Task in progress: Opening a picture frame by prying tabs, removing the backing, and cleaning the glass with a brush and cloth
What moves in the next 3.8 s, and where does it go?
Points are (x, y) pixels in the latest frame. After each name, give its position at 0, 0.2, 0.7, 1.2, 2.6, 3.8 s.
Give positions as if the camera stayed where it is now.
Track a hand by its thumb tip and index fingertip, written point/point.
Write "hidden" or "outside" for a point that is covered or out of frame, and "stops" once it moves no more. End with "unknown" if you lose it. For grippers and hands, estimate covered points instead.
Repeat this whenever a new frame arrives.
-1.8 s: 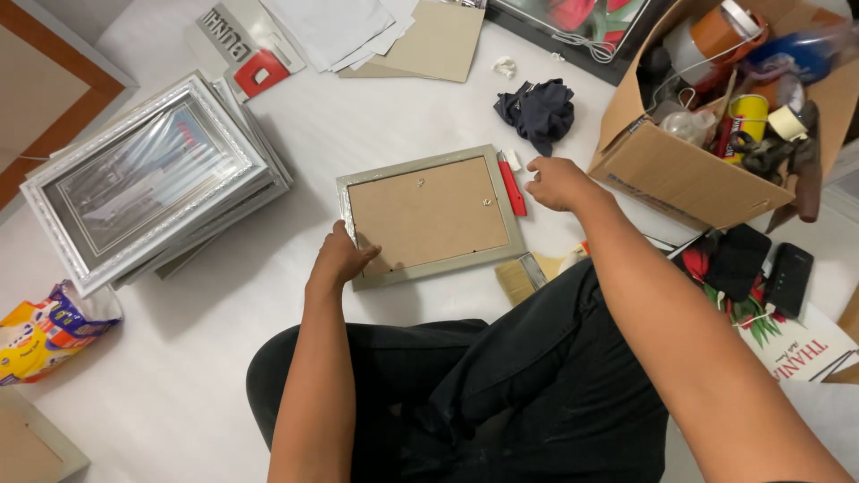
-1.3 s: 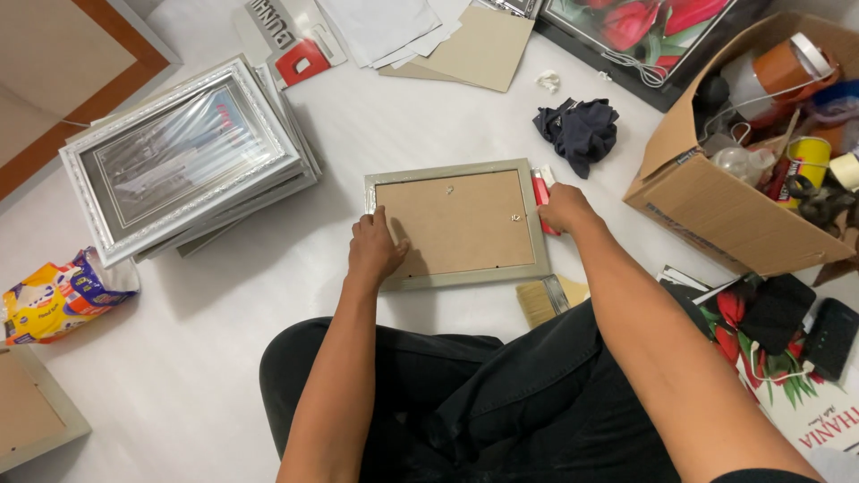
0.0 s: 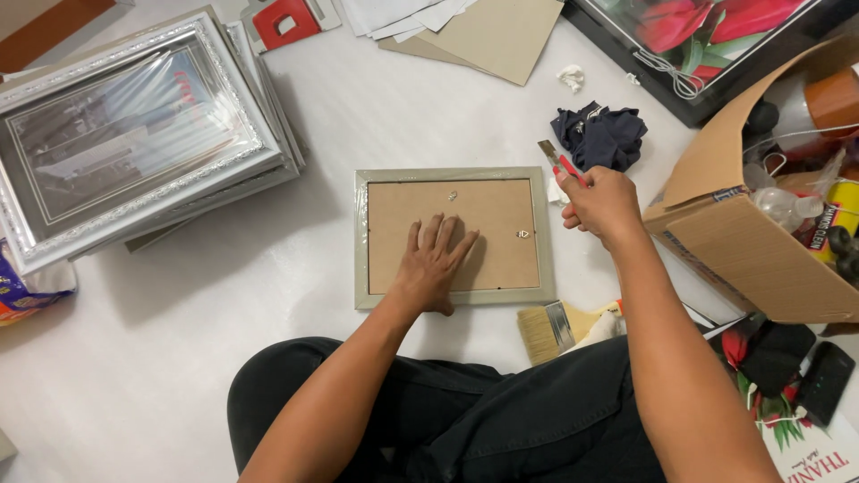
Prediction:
red utility knife: (566, 168) (560, 185) (552, 193) (547, 192) (387, 206) (401, 293)
left hand: (445, 313)/(471, 234) (463, 307)/(476, 227) (407, 220)/(375, 180) (403, 221)/(366, 181) (363, 243)/(356, 223) (378, 261)/(355, 229)
right hand: (564, 180)/(573, 191) (556, 200)/(563, 194) (555, 209)/(548, 192) (547, 209)/(545, 186) (385, 226)/(391, 197) (421, 301)/(407, 273)

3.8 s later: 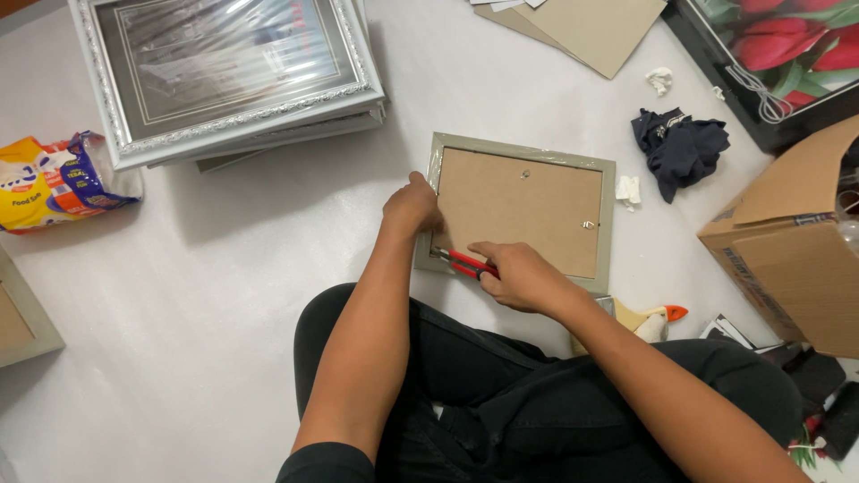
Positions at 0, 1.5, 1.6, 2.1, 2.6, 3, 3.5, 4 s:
red utility knife: (470, 264) (585, 210) (578, 210) (585, 196) (528, 167) (533, 162) (577, 160) (669, 217)
brown backing board: (518, 215) (518, 215) (518, 215) (518, 215) (518, 215) (508, 222) (521, 205) (357, 195)
left hand: (438, 230)/(418, 195) (438, 206)/(416, 185) (436, 204)/(415, 185) (436, 211)/(416, 191) (423, 218)/(411, 194) (417, 218)/(412, 194) (449, 173)/(454, 180) (224, 204)/(243, 229)
right hand: (488, 275)/(473, 247) (587, 200)/(582, 200) (580, 204)/(574, 205) (572, 211)/(566, 202) (521, 187)/(528, 182) (526, 182)/(530, 178) (562, 172)/(558, 161) (647, 233)/(665, 212)

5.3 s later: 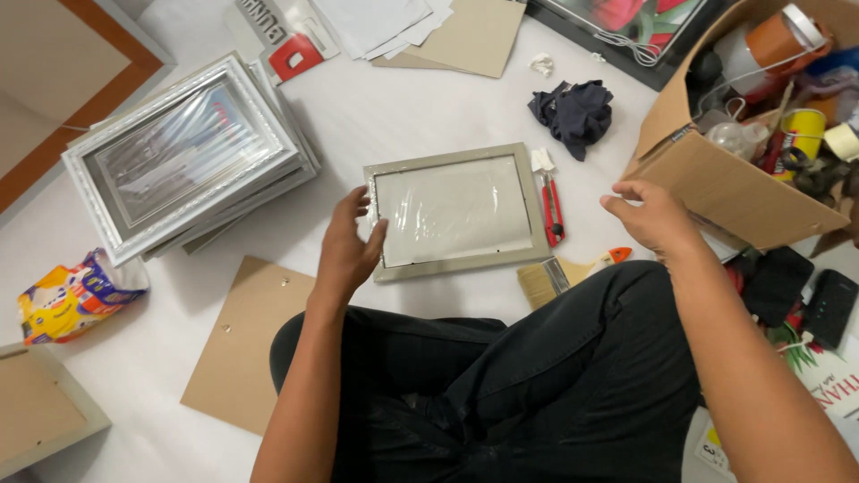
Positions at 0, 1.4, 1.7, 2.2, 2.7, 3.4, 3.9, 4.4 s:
clear plastic sheet: (452, 211) (436, 222) (433, 223) (426, 126) (435, 129) stops
BUNHII print with red logo: (279, 32) (279, 32) (279, 32) (279, 32) (279, 32) (287, 20) (349, 91) (392, 136)
left hand: (385, 223)/(363, 188) (397, 269)/(382, 251) (386, 253)/(383, 252) (354, 127)/(344, 119) (343, 119)/(329, 101) (352, 79)/(325, 66) (377, 212)/(358, 187) (383, 236)/(362, 219)
right hand: (604, 202)/(615, 194) (482, 256)/(489, 242) (479, 232)/(486, 236) (463, 127)/(499, 73) (437, 217)/(436, 201) (437, 206)/(436, 198) (522, 185)/(521, 180) (644, 209)/(644, 202)

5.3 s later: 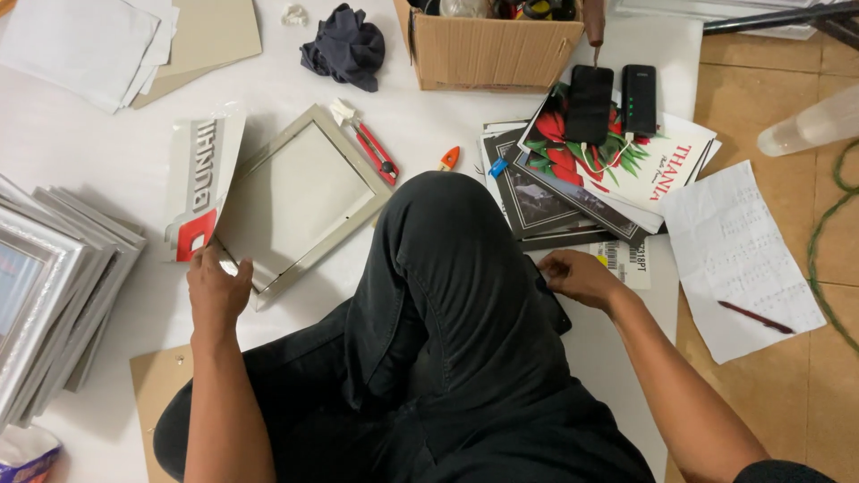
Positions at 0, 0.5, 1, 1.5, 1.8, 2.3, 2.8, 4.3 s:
BUNHII print with red logo: (201, 181) (202, 179) (203, 177) (201, 167) (195, 163) (189, 157) (203, 196) (234, 176)
black smartphone: (550, 298) (536, 268) (521, 238) (519, 253) (509, 263) (509, 260) hidden hidden
left hand: (248, 263)/(220, 254) (250, 263)/(223, 254) (249, 261)/(219, 251) (237, 255)/(209, 240) (237, 251)/(216, 236) (233, 246)/(210, 233) (215, 264)/(198, 258) (217, 253)/(215, 240)
right hand: (550, 286)/(542, 271) (525, 305)/(530, 274) (535, 261)/(534, 215) (544, 294)/(545, 242) (518, 307)/(529, 249) (545, 264)/(550, 234) (317, 77)/(312, 63) (520, 189)/(517, 184)

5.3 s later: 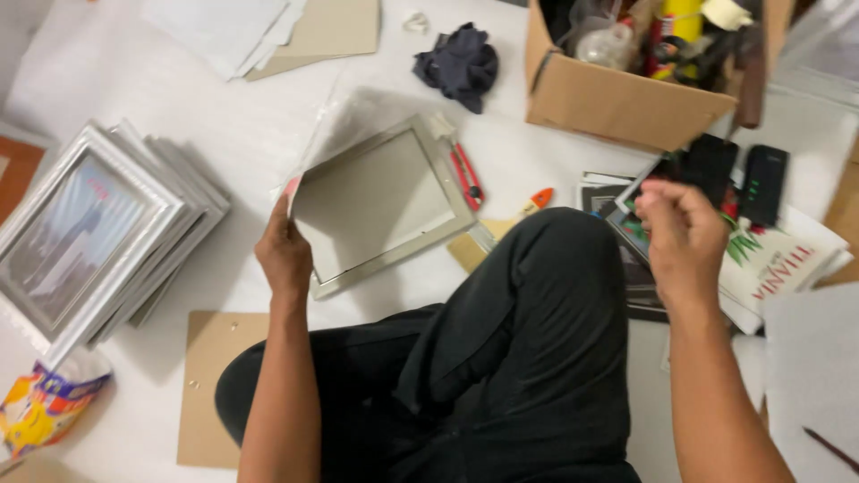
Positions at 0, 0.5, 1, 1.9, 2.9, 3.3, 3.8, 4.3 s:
BUNHII print with red logo: (298, 181) (271, 254) (229, 361) (225, 349) stops
beige paper sheet: (376, 203) (376, 203) (376, 203) (371, 204) outside outside (424, 7) (424, 7)
paintbrush with orange-tipped handle: (490, 235) (490, 235) (490, 235) (490, 235) (490, 235) (490, 235) (490, 235) (523, 244)
left hand: (290, 219)/(289, 196) (225, 332)/(227, 305) (255, 459)/(239, 419) (339, 227)/(303, 197) (331, 222)/(298, 198) (332, 223)/(301, 201) (323, 226)/(290, 205) (309, 222)/(278, 206)
right hand: (647, 197)/(646, 187) (473, 163)/(492, 148) (419, 197)/(463, 174) (427, 221)/(444, 189) (524, 29)/(517, 10) (522, 57)/(531, 46) (558, 222)/(563, 199) (572, 233)/(569, 221)

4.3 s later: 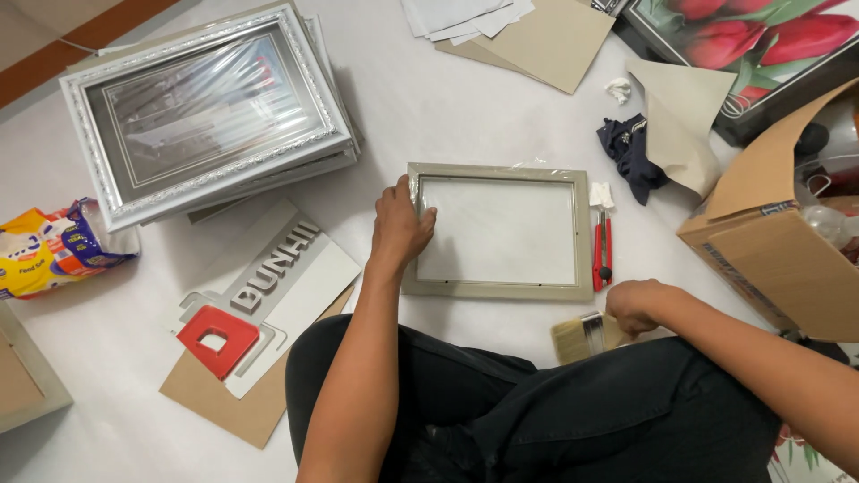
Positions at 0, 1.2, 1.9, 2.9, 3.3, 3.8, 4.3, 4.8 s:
gray-green picture frame: (498, 231) (511, 231) (508, 235) (509, 235) (509, 234) (508, 234) (516, 231) (515, 232)
paintbrush with orange-tipped handle: (604, 331) (514, 225) (569, 220) (522, 194) (601, 185) (598, 245) (457, 240) (469, 245)
left hand: (432, 213)/(404, 180) (446, 187)/(419, 178) (445, 201)/(415, 191) (425, 207)/(404, 201) (433, 209)/(409, 201) (430, 207)/(405, 198) (434, 198)/(408, 192) (434, 200)/(413, 193)
right hand: (633, 339)/(629, 327) (508, 229)/(499, 218) (555, 236)/(544, 216) (525, 198)/(520, 183) (600, 190)/(602, 174) (590, 261)/(589, 259) (464, 250)/(458, 235) (475, 256)/(474, 239)

